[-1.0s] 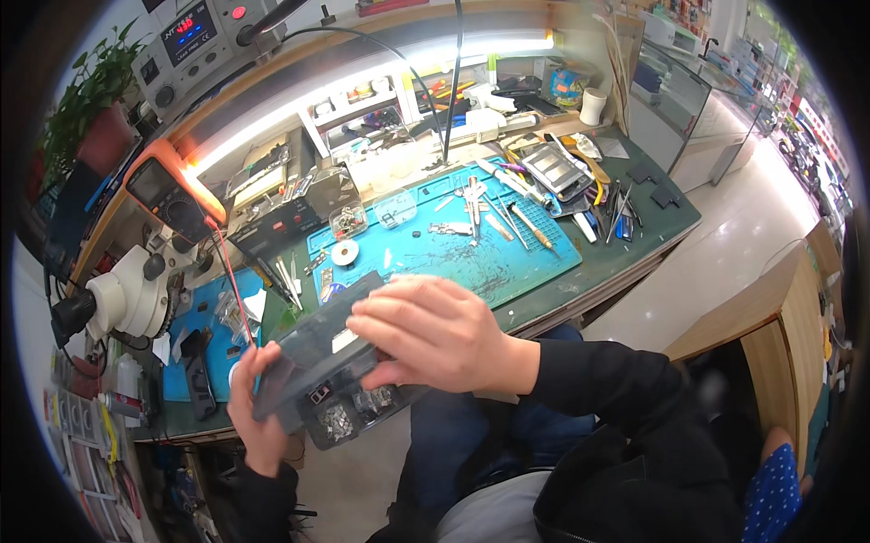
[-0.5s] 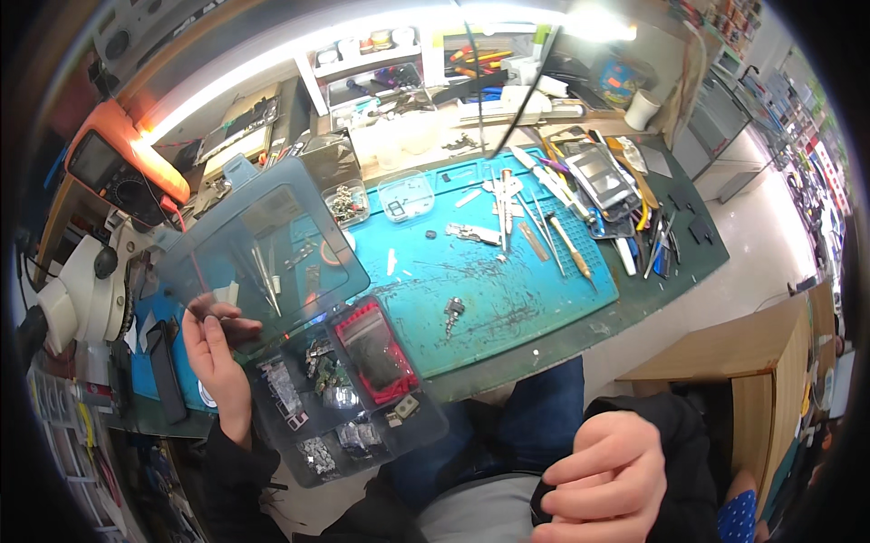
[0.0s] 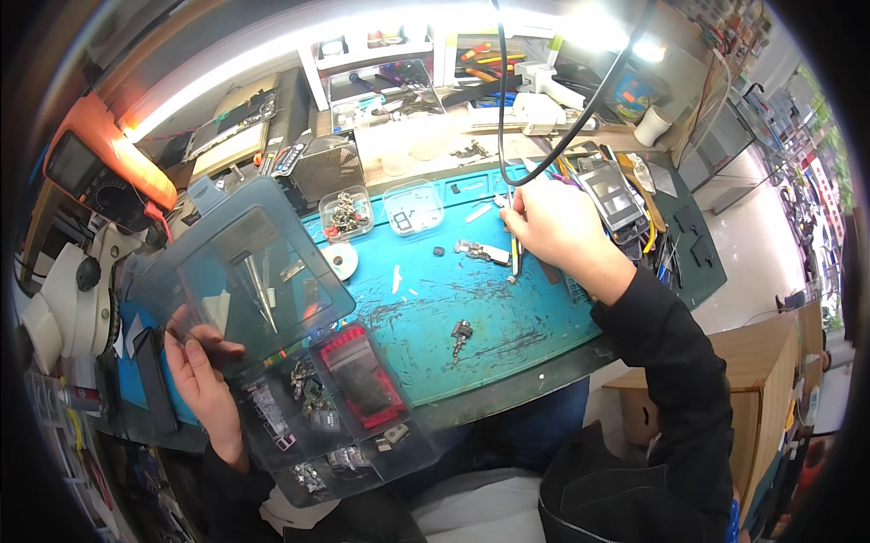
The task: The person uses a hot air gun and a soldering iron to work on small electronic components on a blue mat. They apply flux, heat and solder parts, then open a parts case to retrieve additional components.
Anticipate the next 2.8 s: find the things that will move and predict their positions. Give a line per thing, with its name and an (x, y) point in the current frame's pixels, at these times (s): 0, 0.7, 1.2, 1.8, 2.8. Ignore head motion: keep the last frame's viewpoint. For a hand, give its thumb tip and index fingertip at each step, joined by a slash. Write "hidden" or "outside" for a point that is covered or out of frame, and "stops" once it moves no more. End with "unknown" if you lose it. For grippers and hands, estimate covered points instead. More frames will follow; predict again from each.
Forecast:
translucent gray parts case with hinged lid: (296, 360) (315, 356) (317, 361) (309, 364) (301, 356)
metal tweezers with yellow mark: (514, 242) (606, 254) (562, 381) (469, 454) (384, 477)
left hand: (186, 338)/(183, 307) (201, 331)/(201, 300) (208, 325)/(208, 287) (210, 323)/(206, 287) (212, 316)/(207, 281)
right hand: (504, 214)/(521, 215) (603, 221)/(595, 207) (542, 385)/(546, 355) (451, 475)/(435, 448) (365, 483)/(339, 469)

